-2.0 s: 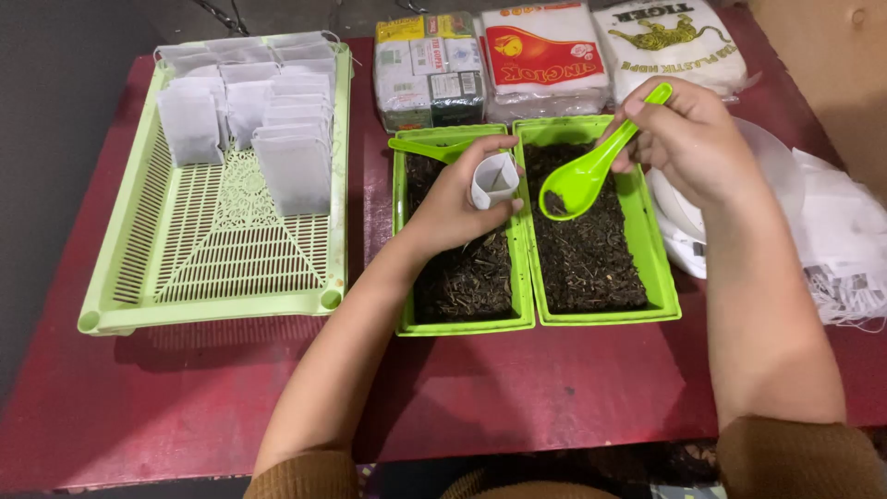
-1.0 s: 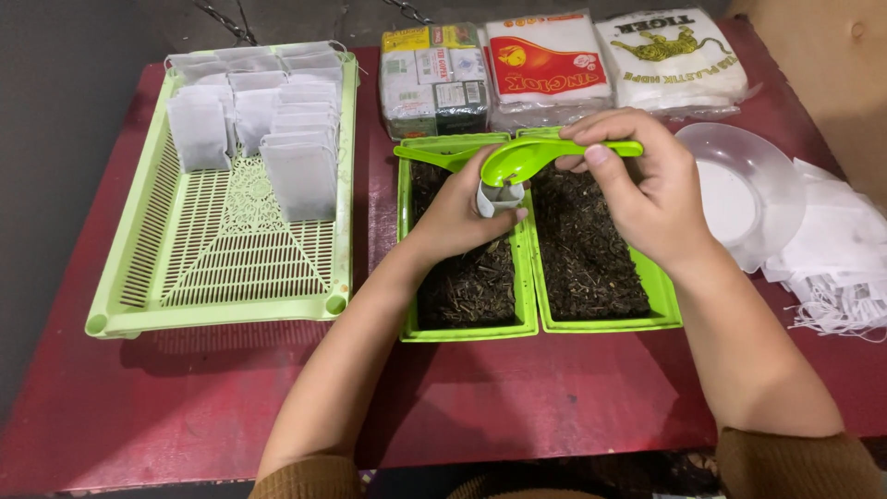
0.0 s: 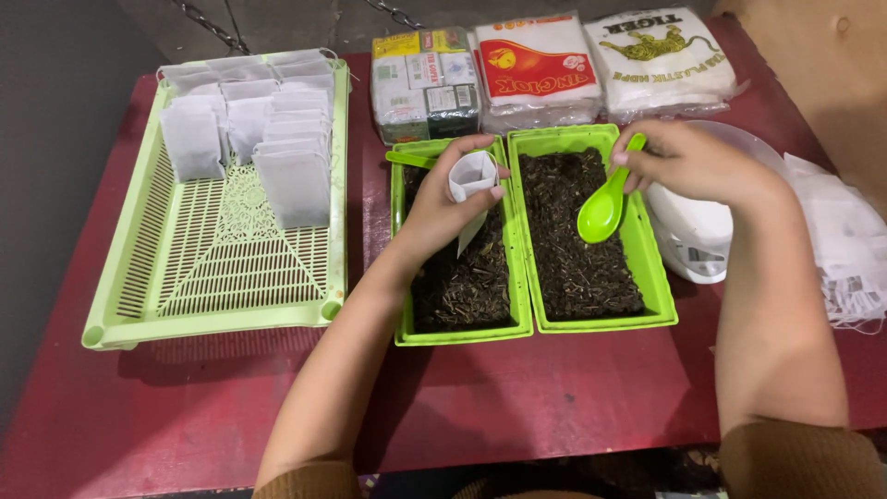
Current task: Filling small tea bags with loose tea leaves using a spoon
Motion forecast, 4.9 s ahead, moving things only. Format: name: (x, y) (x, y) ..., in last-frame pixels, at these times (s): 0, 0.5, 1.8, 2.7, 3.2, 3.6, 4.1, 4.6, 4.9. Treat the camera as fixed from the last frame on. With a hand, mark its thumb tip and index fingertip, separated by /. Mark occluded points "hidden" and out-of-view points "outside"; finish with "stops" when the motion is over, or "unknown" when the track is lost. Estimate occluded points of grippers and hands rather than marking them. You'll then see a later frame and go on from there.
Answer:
green plastic spoon: (614, 191) (587, 161) (588, 149) stops
small white drawstring tea bag: (473, 194) (473, 198) (521, 162) (516, 190) (519, 190) (512, 183) (515, 188) (518, 200) (512, 183)
left hand: (501, 191)/(492, 145) (487, 169)/(492, 139) (517, 209)/(518, 170) (507, 223)/(513, 191) (508, 211)/(512, 197) (513, 221)/(511, 179) (510, 230)/(513, 177) (507, 228)/(517, 177) (509, 211)/(512, 181)
right hand: (617, 159)/(615, 166) (603, 135)/(607, 134) (539, 192)/(525, 169) (523, 224)/(507, 188) (521, 228)/(503, 188) (523, 206)/(507, 183) (524, 206)/(507, 183) (529, 216)/(518, 188) (518, 208)/(504, 180)

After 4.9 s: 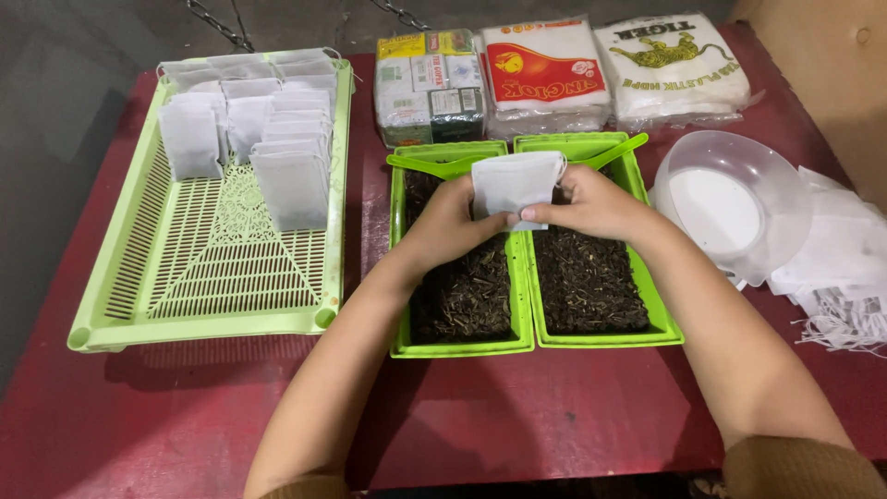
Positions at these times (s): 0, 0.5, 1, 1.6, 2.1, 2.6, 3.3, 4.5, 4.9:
small white drawstring tea bag: (516, 189) (508, 179) (513, 170) (507, 162) (511, 164) (511, 162) (511, 164) (511, 170) (508, 172)
left hand: (513, 218)/(516, 187) (503, 199)/(498, 164) (510, 215)/(503, 149) (509, 213)/(508, 165) (508, 211)/(509, 168) (511, 203)/(514, 184) (510, 201)/(513, 182) (513, 212)/(513, 185) (512, 212)/(512, 187)
right hand: (522, 215)/(508, 185) (523, 226)/(513, 194) (517, 217)/(508, 185) (519, 210)/(513, 204) (533, 194)/(523, 193) (537, 187)/(541, 177) (538, 187)/(543, 181) (533, 199)/(534, 196) (531, 201)/(533, 197)

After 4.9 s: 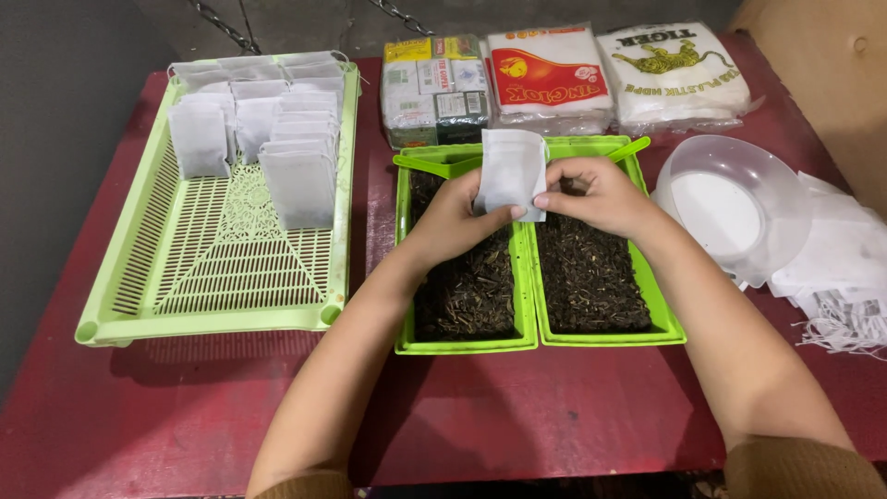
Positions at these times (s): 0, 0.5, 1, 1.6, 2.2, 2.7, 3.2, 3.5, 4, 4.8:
left hand: (517, 214)/(517, 189) (517, 207)/(517, 189) (519, 202)/(519, 190) (518, 211)/(519, 185) (515, 203)/(515, 183) (513, 203)/(514, 183) (522, 202)/(519, 191) (517, 196)/(517, 188) stops

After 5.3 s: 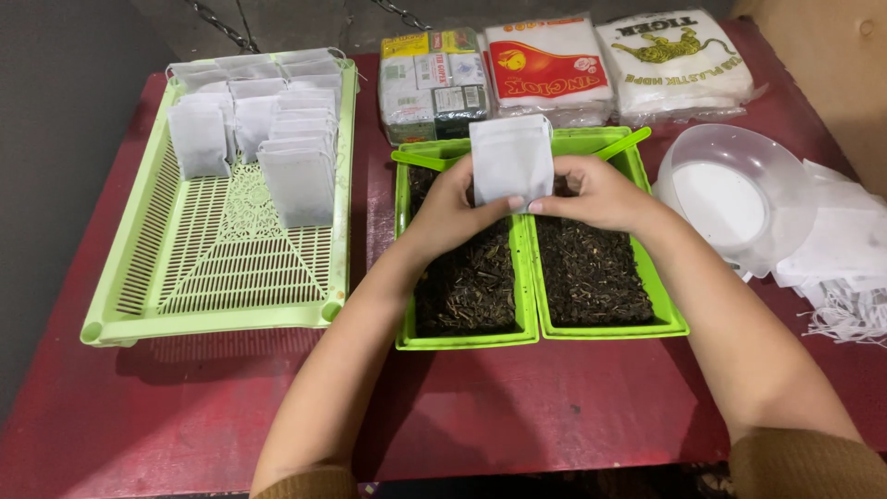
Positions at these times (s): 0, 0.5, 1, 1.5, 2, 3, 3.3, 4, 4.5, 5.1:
small white drawstring tea bag: (511, 162) (519, 159) (528, 161) (523, 160) (520, 159) (521, 164) (522, 159) (534, 135) (507, 143) (521, 155)
left hand: (519, 198)/(514, 160) (518, 212)/(515, 170) (517, 208)/(520, 180) (518, 201)/(527, 187) (522, 206)/(526, 189) (522, 209)/(526, 184) (518, 203)/(524, 182) (517, 197)/(516, 181) (521, 204)/(498, 175) (513, 186)/(519, 175)
right hand: (530, 206)/(518, 188) (531, 213)/(517, 191) (531, 216)/(515, 196) (533, 213)/(517, 188) (533, 205)/(525, 192) (534, 210)/(524, 192) (534, 210)/(524, 187) (535, 187)/(532, 163) (541, 207)/(515, 177) (530, 196)/(521, 172)

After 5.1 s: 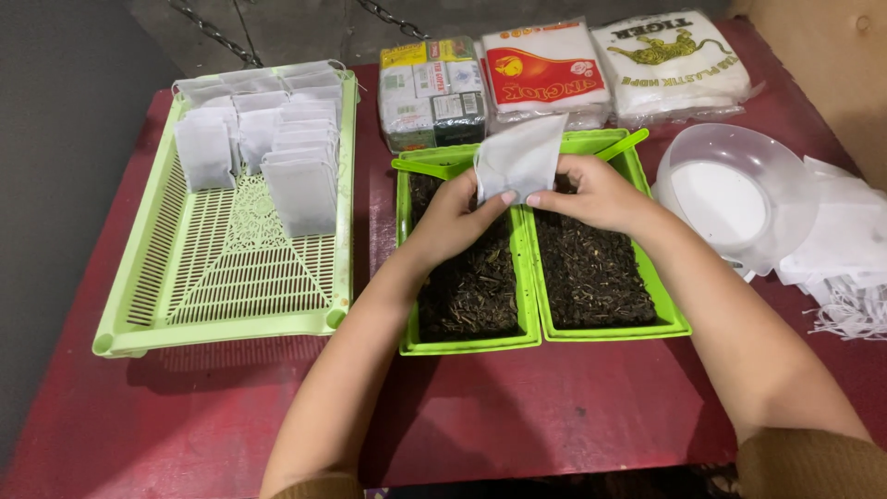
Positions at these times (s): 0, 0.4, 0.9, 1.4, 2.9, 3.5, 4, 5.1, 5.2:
left hand: (510, 192)/(517, 181) (514, 193)/(517, 180) (518, 205)/(521, 184) (521, 205)/(520, 191) (522, 205)/(525, 191) (522, 203)/(526, 190) (521, 205)/(527, 192) (523, 209)/(525, 189) (524, 213)/(524, 189)
right hand: (529, 201)/(519, 177) (529, 214)/(515, 188) (533, 207)/(521, 182) (534, 207)/(521, 182) (532, 214)/(517, 190) (529, 212)/(514, 189) (533, 206)/(517, 191) (526, 215)/(510, 193) (533, 206)/(517, 191)

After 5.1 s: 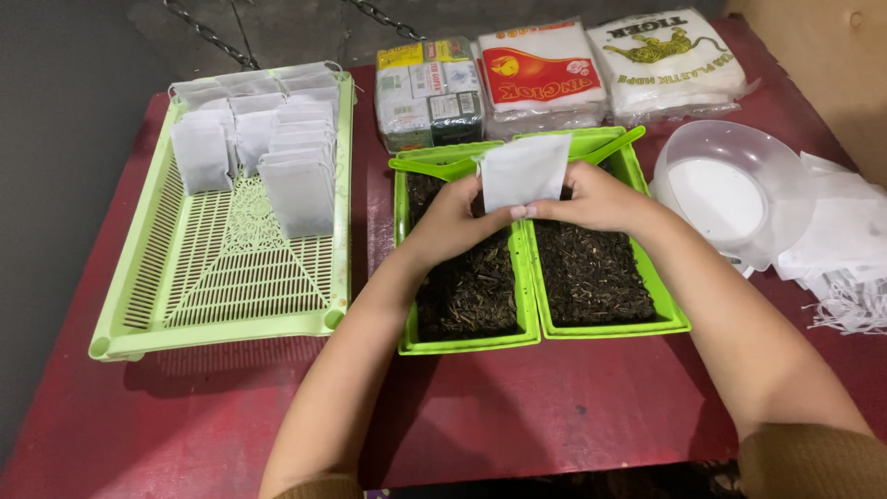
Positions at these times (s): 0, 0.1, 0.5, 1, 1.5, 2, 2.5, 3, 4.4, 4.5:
small white drawstring tea bag: (524, 173) (518, 163) (530, 159) (526, 156) (524, 161) (526, 154) (527, 160) (554, 159) (730, 163) (732, 160)
left hand: (520, 207)/(522, 186) (521, 211)/(521, 187) (513, 197)/(516, 181) (516, 202)/(520, 188) (515, 211)/(519, 191) (519, 206)/(521, 193) (518, 207)/(524, 199) (537, 205)/(537, 201) (708, 148)/(720, 116) (707, 141)/(724, 110)
right hand: (523, 213)/(507, 192) (530, 204)/(514, 190) (528, 210)/(513, 187) (526, 218)/(510, 194) (528, 215)/(510, 196) (530, 208)/(518, 202) (529, 205)/(522, 202) (563, 199)/(542, 175) (773, 169)/(762, 158) (788, 162)/(786, 148)

